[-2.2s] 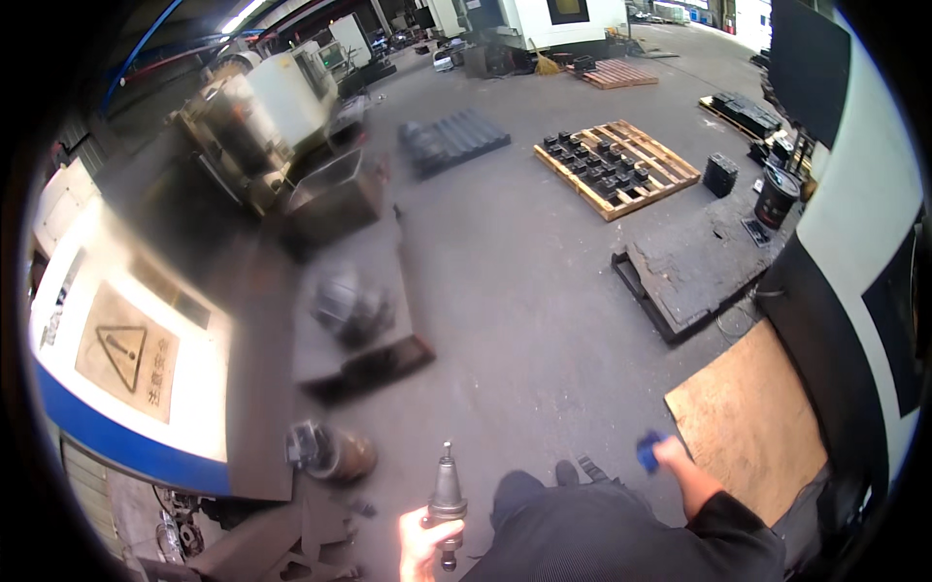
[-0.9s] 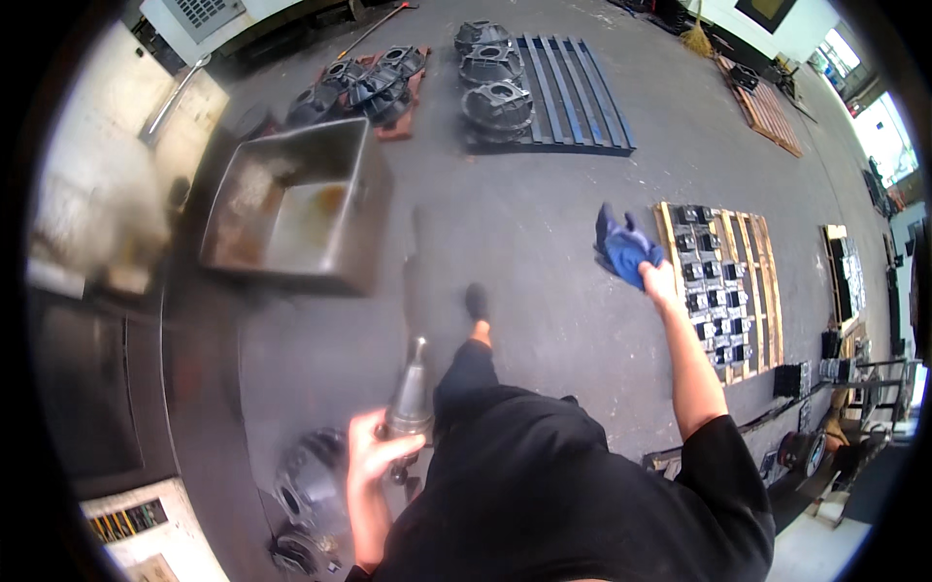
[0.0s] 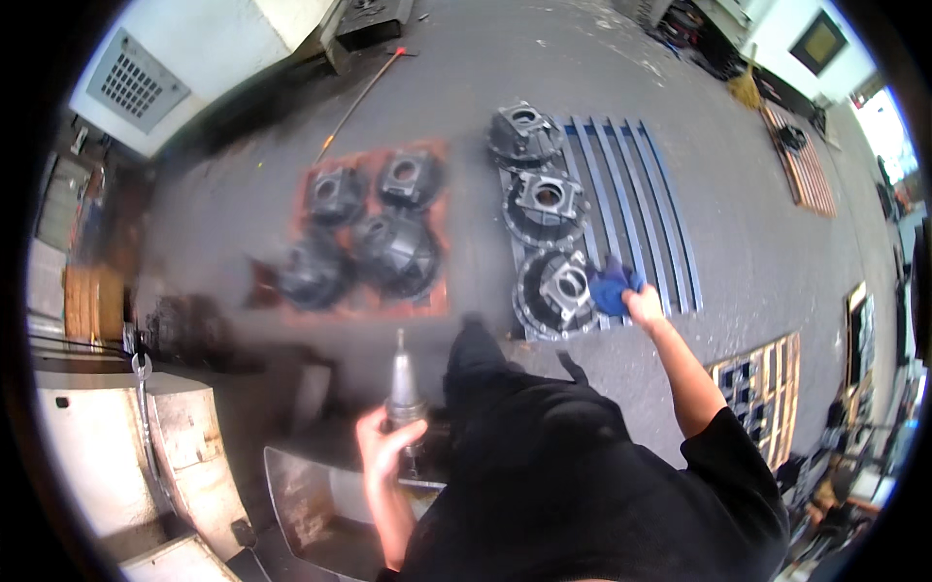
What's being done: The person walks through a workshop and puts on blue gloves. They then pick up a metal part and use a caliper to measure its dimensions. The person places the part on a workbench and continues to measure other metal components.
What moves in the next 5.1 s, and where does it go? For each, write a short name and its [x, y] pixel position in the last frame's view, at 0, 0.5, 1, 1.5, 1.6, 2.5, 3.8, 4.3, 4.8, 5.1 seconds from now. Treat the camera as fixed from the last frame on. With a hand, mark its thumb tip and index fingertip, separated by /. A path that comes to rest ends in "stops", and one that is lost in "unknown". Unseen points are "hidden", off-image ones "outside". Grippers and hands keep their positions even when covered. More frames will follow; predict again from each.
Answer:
steel tapered tool holder: [403, 400] [362, 146] [343, 44] [305, 55] [292, 54] [186, 117] [111, 214] [103, 197] stops
left hand: [422, 424]/[415, 413] [367, 176]/[365, 175] [358, 53]/[354, 56] [317, 58]/[314, 65] [305, 53]/[303, 62] [198, 110]/[197, 117] [114, 214]/[115, 218] [106, 197]/[107, 199] stops
right hand: [626, 295]/[628, 294] [605, 262]/[610, 273] [531, 62]/[536, 67] [364, 46]/[367, 50] [348, 57]/[351, 61] [216, 136]/[220, 136] [148, 177]/[152, 175] [171, 161]/[173, 160] [121, 168]/[122, 168] [110, 170]/[110, 171]

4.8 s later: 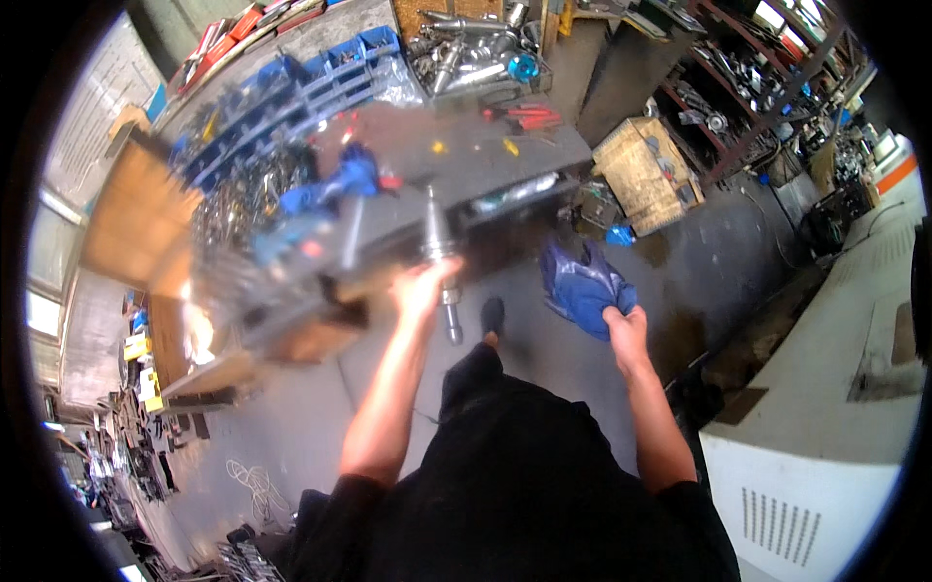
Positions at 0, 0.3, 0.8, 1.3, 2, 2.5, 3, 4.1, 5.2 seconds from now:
steel tapered tool holder: [440, 255] [454, 158] [454, 148] stops
left hand: [450, 262]/[440, 266] [469, 162]/[459, 186] [450, 155]/[430, 169] [414, 169]/[399, 157] [490, 177]/[477, 168] [495, 159]/[498, 158] [512, 129]/[511, 122] [551, 118]/[549, 116] [567, 122]/[562, 120]
right hand: [606, 309]/[603, 297] [595, 217]/[584, 200] [585, 139]/[574, 134] [562, 129]/[553, 130] [522, 147]/[522, 156] [510, 148]/[509, 145] [535, 145]/[541, 153] [524, 88]/[513, 84] [532, 70]/[513, 57]

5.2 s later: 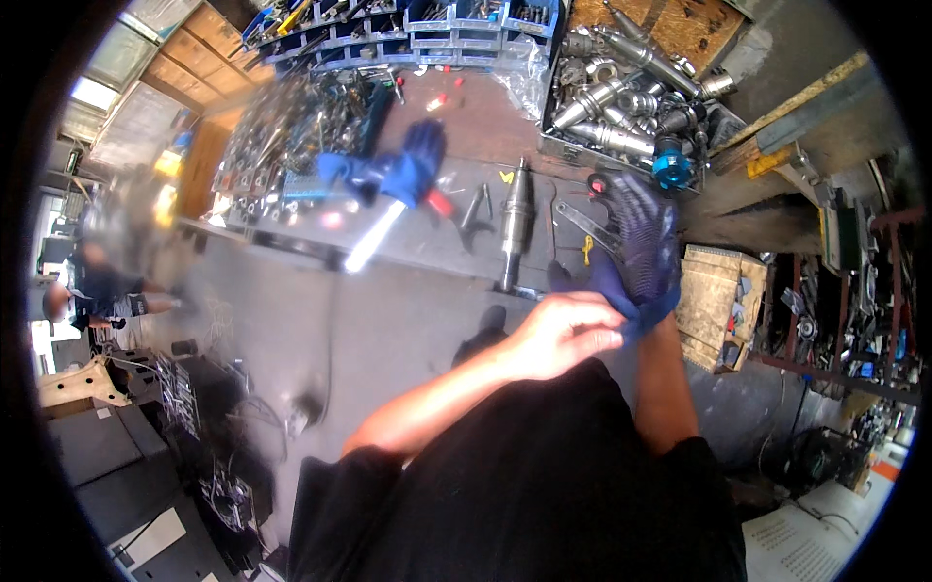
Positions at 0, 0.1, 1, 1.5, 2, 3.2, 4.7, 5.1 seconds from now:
left hand: [617, 344]/[618, 331] [593, 305]/[592, 294] [584, 294]/[584, 282] [542, 259]/[537, 246] [508, 260]/[506, 242] [501, 229]/[506, 205] [459, 212]/[459, 206] [512, 222]/[494, 185]
right hand: [643, 244]/[643, 193] [655, 241]/[666, 194] [614, 295]/[612, 266] [555, 320]/[554, 298] [535, 313]/[531, 296] [504, 313]/[505, 299] [524, 321]/[520, 301] [610, 361]/[612, 349]

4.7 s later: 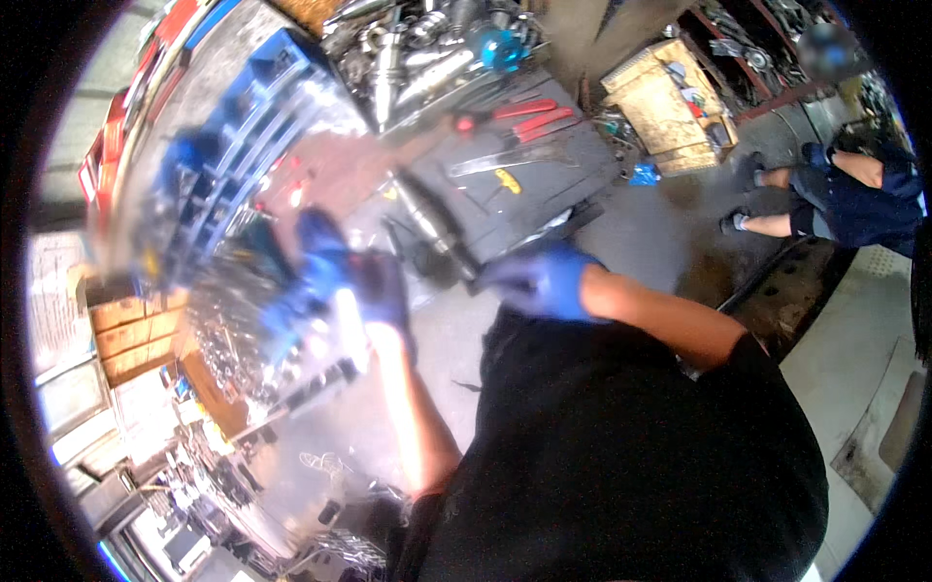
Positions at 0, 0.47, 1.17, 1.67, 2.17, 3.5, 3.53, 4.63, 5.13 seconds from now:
steel tapered tool holder: [431, 226] [446, 213] [664, 160] [873, 130] hidden hidden outside hidden hidden
left hand: [387, 250]/[385, 243] [441, 209]/[399, 198] [606, 153]/[604, 150] [812, 141]/[811, 139] [775, 118]/[773, 87] [536, 177]/[528, 153] [535, 175]/[528, 153] [825, 27]/[814, 22] [814, 10]/[806, 7]
right hand: [507, 289]/[491, 276] [616, 251]/[608, 239] [674, 252]/[683, 156] [884, 169]/[857, 151] unknown

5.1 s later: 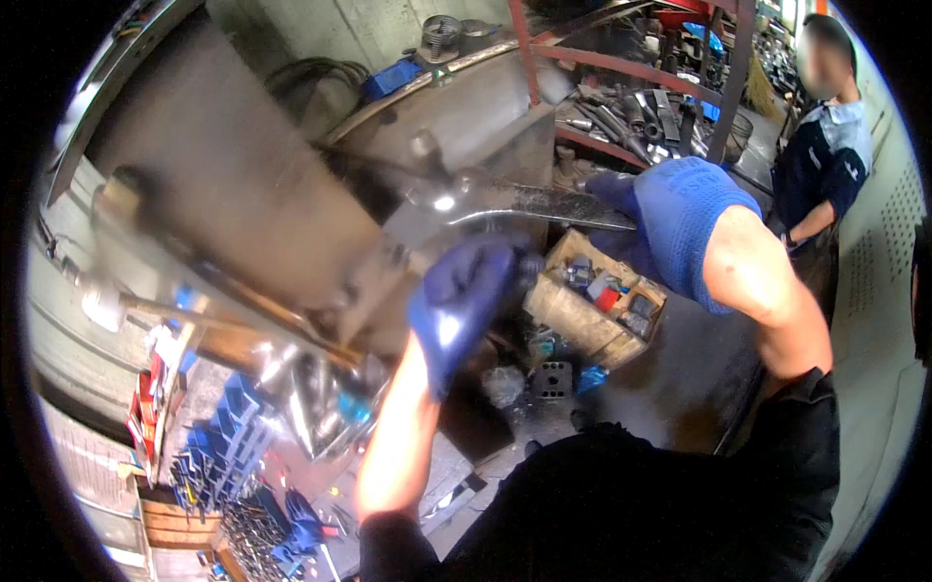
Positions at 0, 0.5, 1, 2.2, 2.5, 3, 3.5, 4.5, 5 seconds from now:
flat steel hook wrench: [532, 205] [584, 215] [590, 271] [575, 345] [555, 319] [581, 236] [611, 212] [468, 197] hidden
square steel tube: [666, 119] [666, 119] [666, 119] [678, 111] [665, 119] [721, 246] [795, 348] [696, 282] [669, 282]
left hand: [506, 256]/[515, 240] [561, 225]/[576, 172] [588, 219]/[569, 212] [567, 233]/[552, 218] [567, 218]/[552, 208] [568, 205]/[559, 191] [578, 191]/[567, 177] [538, 191]/[555, 175] [545, 186]/[555, 175]
right hand: [633, 233]/[626, 215] [620, 238]/[613, 216] [685, 182]/[687, 185] [657, 117]/[652, 118] [678, 156]/[662, 158] [682, 350]/[681, 320] [779, 399]/[793, 345] [742, 274]/[739, 218] [760, 261]/[761, 225]

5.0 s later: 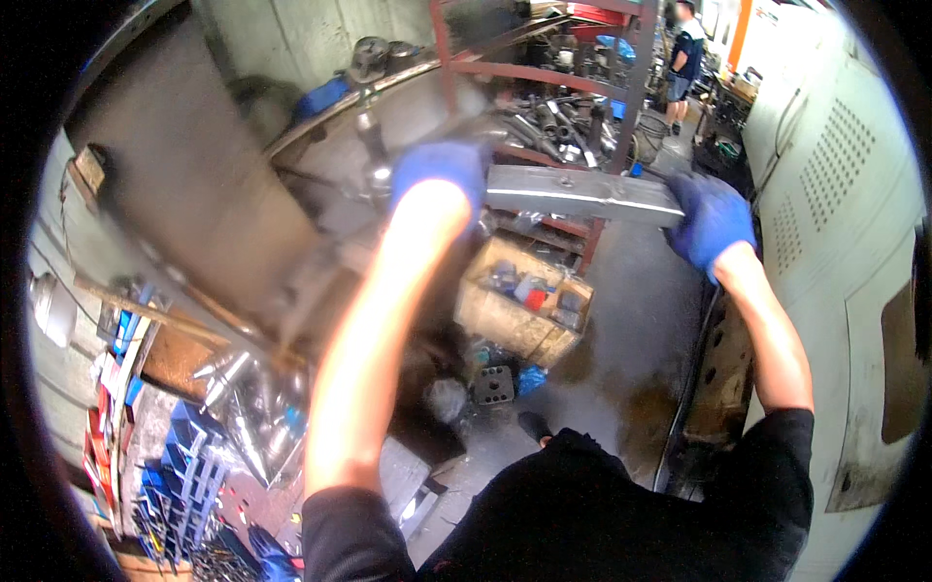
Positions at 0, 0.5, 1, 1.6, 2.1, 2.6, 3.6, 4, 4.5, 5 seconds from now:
flat steel hook wrench: hidden hidden hidden [436, 164] [415, 143] [417, 144] [429, 149] [439, 150] [441, 180] [427, 176]
square steel tube: [582, 194] [597, 171] [586, 175] [582, 165] [580, 166] [597, 164] [550, 129] [532, 128] [585, 128] hidden
left hand: [468, 166]/[476, 158] [469, 157]/[474, 149] [473, 146]/[479, 143] [359, 144]/[351, 131] [382, 121]/[398, 117] [387, 126]/[403, 116] [389, 134]/[392, 132] [375, 161]/[372, 157] [344, 191]/[349, 184] [387, 160]/[370, 160]
right hand: [674, 213]/[670, 181] [701, 200]/[691, 161] [675, 193]/[673, 160] [664, 181]/[665, 149] [654, 180]/[659, 153] [654, 171]/[661, 153] [617, 139]/[612, 105] [571, 136]/[565, 107] [579, 149]/[588, 154] [474, 162]/[445, 131]

